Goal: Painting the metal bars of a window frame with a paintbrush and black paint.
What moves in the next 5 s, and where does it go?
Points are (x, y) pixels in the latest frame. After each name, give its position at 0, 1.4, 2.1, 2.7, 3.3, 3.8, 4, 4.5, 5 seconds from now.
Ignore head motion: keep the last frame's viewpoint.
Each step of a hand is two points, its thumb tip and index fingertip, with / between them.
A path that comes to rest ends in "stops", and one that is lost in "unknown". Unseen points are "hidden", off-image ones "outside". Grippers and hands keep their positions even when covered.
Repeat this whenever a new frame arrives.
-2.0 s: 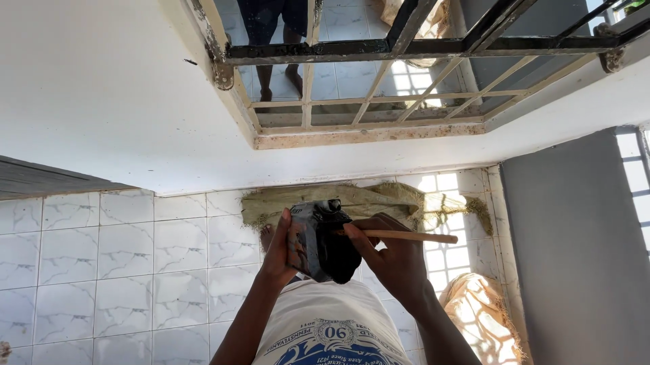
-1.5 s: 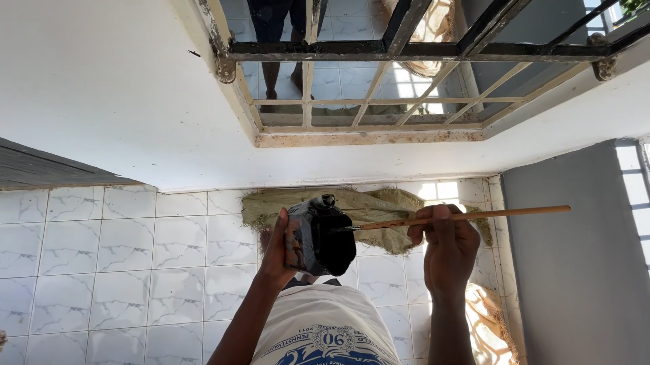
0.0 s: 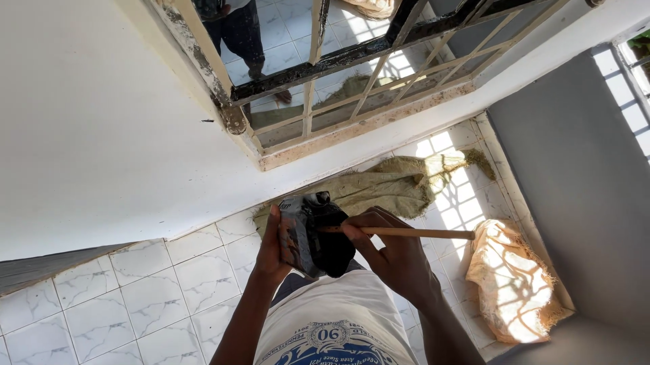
cut plastic container of black paint: (315, 235) (322, 178) (299, 229) (290, 233) stops
long thin wooden paintbrush: (391, 231) (449, 132) (393, 93) (392, 96) (389, 93) (385, 88) (385, 89) (383, 96) (383, 105)
left hand: (272, 208)/(307, 206) (281, 166)/(312, 157) (260, 216)/(294, 206) (251, 223)/(287, 209) stops
right hand: (351, 232)/(348, 225) (470, 122)/(449, 128) (391, 85)/(388, 88) (391, 89)/(389, 90) (391, 88)/(388, 89) (386, 82)/(383, 83) (384, 84)/(381, 84) (378, 89)/(376, 89) (377, 97)/(375, 95)

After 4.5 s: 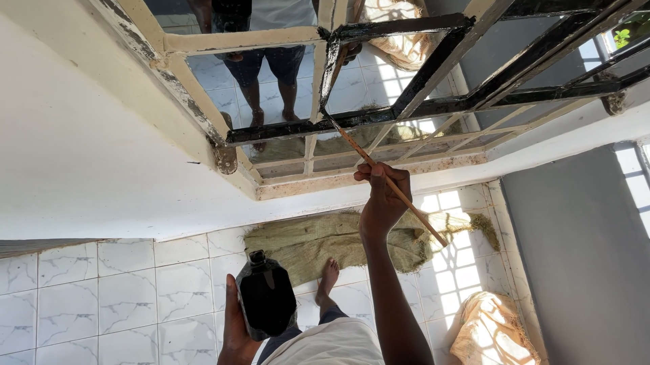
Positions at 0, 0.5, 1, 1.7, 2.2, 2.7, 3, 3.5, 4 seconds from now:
long thin wooden paintbrush: (384, 176) (383, 184) (374, 190) (363, 190) (365, 198) (369, 199) (368, 195) (372, 187) (376, 190)
right hand: (380, 169)/(379, 167) (378, 175)/(377, 171) (365, 190)/(366, 176) (353, 187)/(356, 173) (355, 194)/(356, 181) (357, 193)/(359, 179) (356, 189)/(358, 175) (365, 183)/(366, 168) (367, 182)/(365, 168)

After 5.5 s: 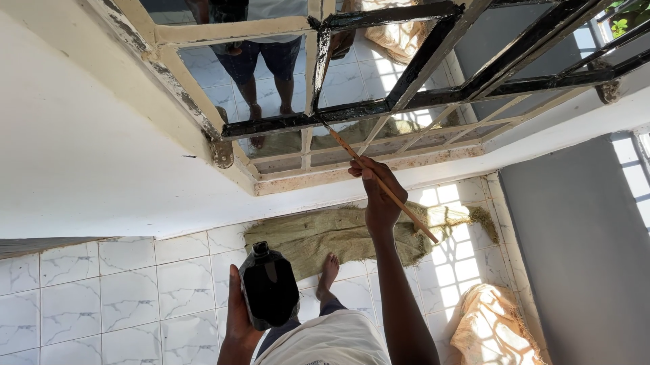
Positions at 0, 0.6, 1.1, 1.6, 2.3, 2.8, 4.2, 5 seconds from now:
cut plastic container of black paint: (268, 287) (269, 290) (267, 290) (267, 289) (267, 288) (264, 290) (285, 285) (291, 274)
long thin wooden paintbrush: (377, 178) (380, 176) (376, 181) (371, 185) (370, 192) (365, 194) (393, 302) (447, 313)
left hand: (231, 271)/(270, 257) (231, 271)/(272, 258) (230, 272)/(268, 257) (229, 272)/(269, 257) (229, 271)/(270, 259) (226, 272)/(266, 259) (239, 259)/(277, 253) (249, 254)/(280, 259)
right hand: (368, 172)/(365, 159) (370, 170)/(367, 157) (368, 176)/(365, 162) (361, 179)/(360, 165) (358, 182)/(357, 169) (354, 184)/(354, 171) (344, 297)/(342, 290) (398, 293)/(385, 289)

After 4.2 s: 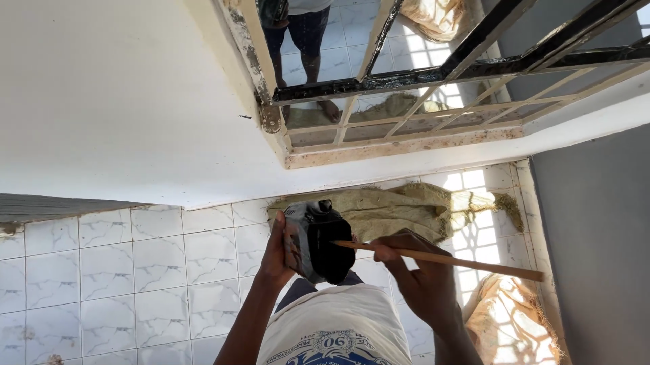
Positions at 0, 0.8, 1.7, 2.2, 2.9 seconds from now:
cut plastic container of black paint: (319, 242) (325, 233) (327, 220) (287, 244) (262, 251)
long thin wooden paintbrush: (432, 258) (489, 268) (482, 221) (413, 156) (397, 159)
left hand: (277, 215)/(311, 213) (286, 211)/(314, 219) (290, 200)/(315, 200) (251, 227)/(290, 223) (227, 234)/(261, 227)
right hand: (383, 250)/(380, 245) (440, 247)/(424, 245) (492, 217)/(474, 216) (412, 146)/(406, 136) (397, 149)/(394, 139)

